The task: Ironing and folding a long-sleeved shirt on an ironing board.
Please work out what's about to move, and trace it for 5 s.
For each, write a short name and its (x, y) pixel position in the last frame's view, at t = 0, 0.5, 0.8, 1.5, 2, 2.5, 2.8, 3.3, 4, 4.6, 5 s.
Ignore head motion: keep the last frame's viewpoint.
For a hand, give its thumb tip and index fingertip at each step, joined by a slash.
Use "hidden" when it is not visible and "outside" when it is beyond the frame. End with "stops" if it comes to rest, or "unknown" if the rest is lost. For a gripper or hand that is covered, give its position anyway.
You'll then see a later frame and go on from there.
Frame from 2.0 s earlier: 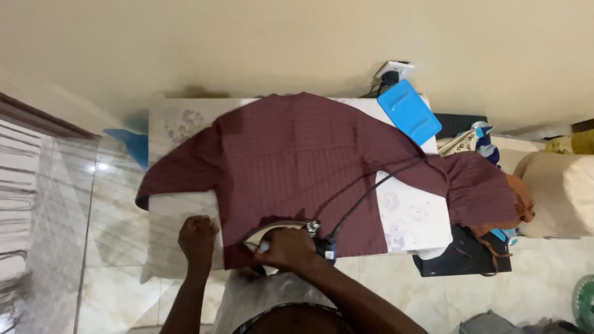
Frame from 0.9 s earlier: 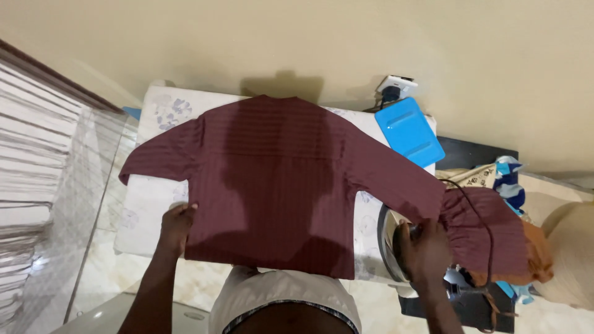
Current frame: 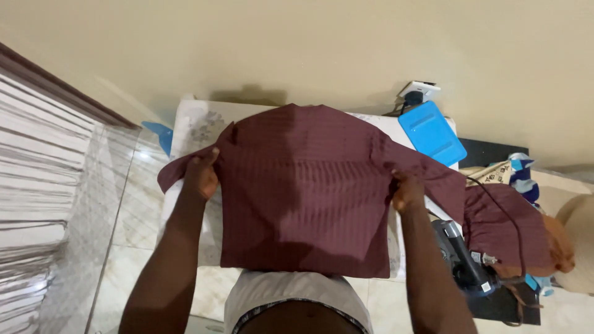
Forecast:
maroon striped long-sleeved shirt: (304, 190) (300, 175) (291, 168) stops
black and silver electric iron: (459, 258) (459, 258) (459, 258) (436, 242) (352, 231) (237, 223) (224, 212) (215, 219) (242, 203) (239, 186) (273, 225)
left hand: (220, 155)/(220, 154) (220, 101)/(218, 97) (221, 167)/(218, 167) (217, 224)/(213, 226) (215, 233)/(215, 236) (214, 233)/(214, 233) (189, 227)/(191, 225) (183, 224)/(189, 223) (224, 221)/(212, 207) stops
right hand: (396, 177)/(398, 176) (394, 130)/(396, 130) (395, 187)/(407, 174) (438, 234)/(444, 240) (355, 214)/(354, 219) (223, 214)/(234, 200) (213, 196)/(223, 193) (205, 210)/(214, 207) (235, 188)/(249, 195) (236, 173)/(249, 168) (265, 212)/(278, 212)

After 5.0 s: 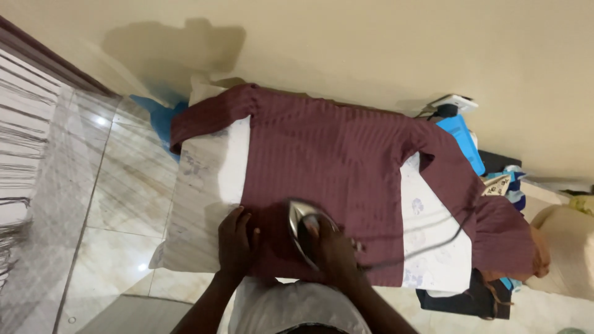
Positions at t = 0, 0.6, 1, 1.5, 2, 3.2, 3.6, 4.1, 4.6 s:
black and silver electric iron: (316, 237) (321, 202) (367, 266) (327, 176) (358, 221) (376, 229) (377, 243) (388, 195) (364, 257)
left hand: (256, 227)/(247, 213) (266, 227)/(257, 214) (287, 221)/(271, 195) (291, 221)/(273, 195) (289, 221)/(274, 194) (287, 220)/(272, 195) (287, 221)/(273, 194) (286, 222)/(271, 196) (284, 217)/(270, 190)
right hand: (309, 222)/(318, 221) (318, 186)/(320, 180) (362, 261)/(367, 258) (321, 159)/(323, 160) (352, 207)/(353, 203) (382, 210)/(372, 223) (381, 233)/(384, 226) (397, 166)/(392, 180) (358, 235)/(355, 238)

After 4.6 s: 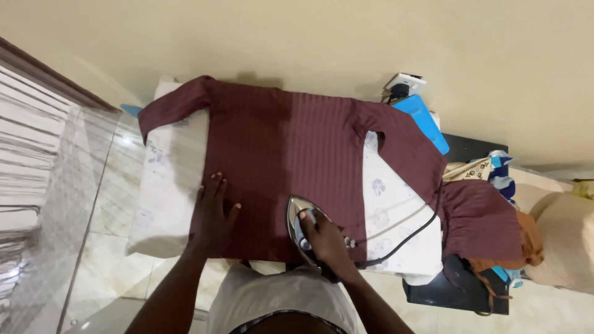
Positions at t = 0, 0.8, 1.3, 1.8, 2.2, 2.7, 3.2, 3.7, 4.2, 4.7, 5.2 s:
black and silver electric iron: (314, 237) (161, 242) (144, 244) (157, 222) (218, 255) (234, 154) (308, 234) (404, 208) (439, 204) stops
left hand: (238, 205)/(223, 179) (162, 217)/(156, 196) (167, 217)/(161, 199) (176, 205)/(170, 189) (228, 218)/(214, 194) (232, 218)/(216, 195) (233, 217)/(222, 196) (237, 211)/(225, 193) (215, 159)/(204, 153) (208, 141)/(207, 139) (217, 89)/(217, 84)
right hand: (303, 213)/(307, 219) (209, 215)/(223, 216) (189, 225)/(207, 225) (189, 190)/(209, 193) (242, 229)/(258, 225) (238, 135)/(253, 147) (312, 223)/(323, 222) (403, 183)/(408, 199) (374, 166)/(382, 157) (360, 147)/(361, 148) (384, 112)/(382, 110)

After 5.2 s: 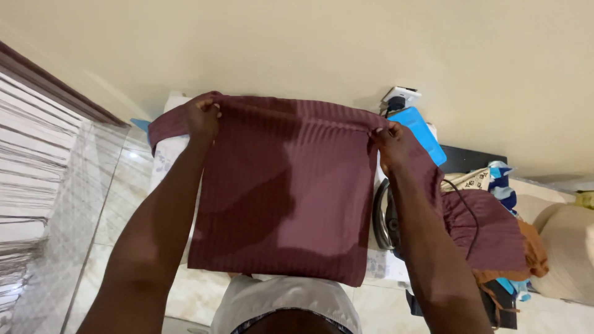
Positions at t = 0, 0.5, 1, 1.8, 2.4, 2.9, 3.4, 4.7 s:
black and silver electric iron: (388, 218) (388, 218) (390, 228) (179, 239) (147, 234) (121, 202) (160, 248) (149, 179)
left hand: (216, 107)/(216, 103) (227, 135)/(211, 124) (208, 223)/(202, 222) (194, 231)/(193, 235) (186, 226)/(190, 234) (187, 229)/(192, 232) (183, 226)/(190, 231) (199, 244)/(195, 246)
right hand: (377, 130)/(376, 127) (395, 154)/(413, 141) (412, 217)/(414, 213) (264, 223)/(265, 214) (218, 218)/(237, 215) (203, 185)/(217, 190) (213, 245)/(226, 241) (233, 175)/(251, 181)

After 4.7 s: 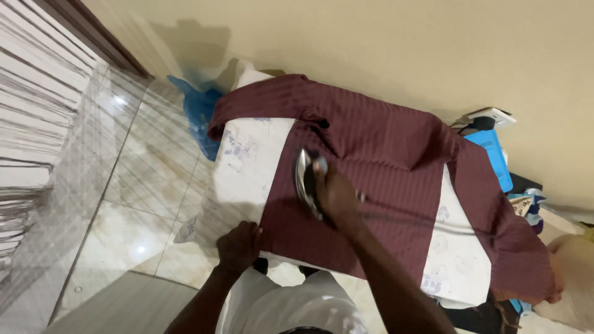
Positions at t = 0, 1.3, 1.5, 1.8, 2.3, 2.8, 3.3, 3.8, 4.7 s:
black and silver electric iron: (316, 186) (293, 214) (332, 251) (368, 278) (345, 177) (388, 286) (394, 236) (397, 201) (423, 205)
left hand: (260, 229)/(255, 230) (247, 204)/(245, 201) (275, 219)/(266, 202) (283, 227)/(272, 205) (281, 223)/(271, 201) (283, 230)/(274, 209) (283, 234)/(272, 210) (281, 228)/(269, 203) (280, 225)/(269, 201)
right hand: (317, 167)/(326, 174) (280, 196)/(287, 198) (326, 240)/(327, 239) (369, 276)/(373, 278) (347, 151)/(351, 155) (389, 287)/(393, 276) (403, 234)/(406, 238) (408, 180)/(409, 189) (438, 184)/(433, 196)

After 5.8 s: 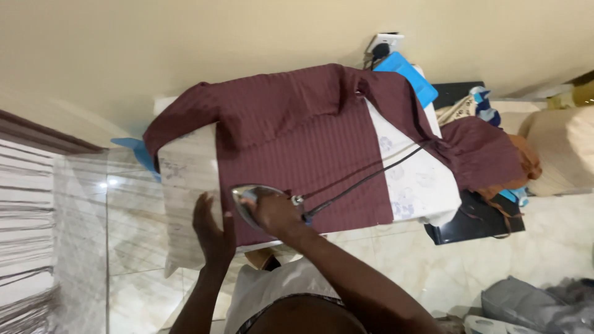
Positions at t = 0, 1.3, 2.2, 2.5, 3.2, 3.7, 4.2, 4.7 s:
maroon striped long-sleeved shirt: (299, 148) (294, 132) (305, 175) (292, 168) (293, 174) (291, 172) (324, 164) (345, 153)
black and silver electric iron: (267, 212) (439, 148) stops
left hand: (224, 211)/(206, 199) (228, 194)/(220, 199) (256, 282)/(253, 284) (237, 270)/(221, 268) (234, 237)/(230, 238) (232, 238)/(223, 245) (267, 214)/(261, 219) (294, 179)/(287, 179)
right hand: (243, 200)/(254, 195) (368, 187)/(381, 167) (381, 259)/(385, 258) (375, 237)/(386, 229) (385, 244)/(385, 242) (335, 112)/(336, 111) (376, 92)/(379, 92) (435, 105)/(442, 99)

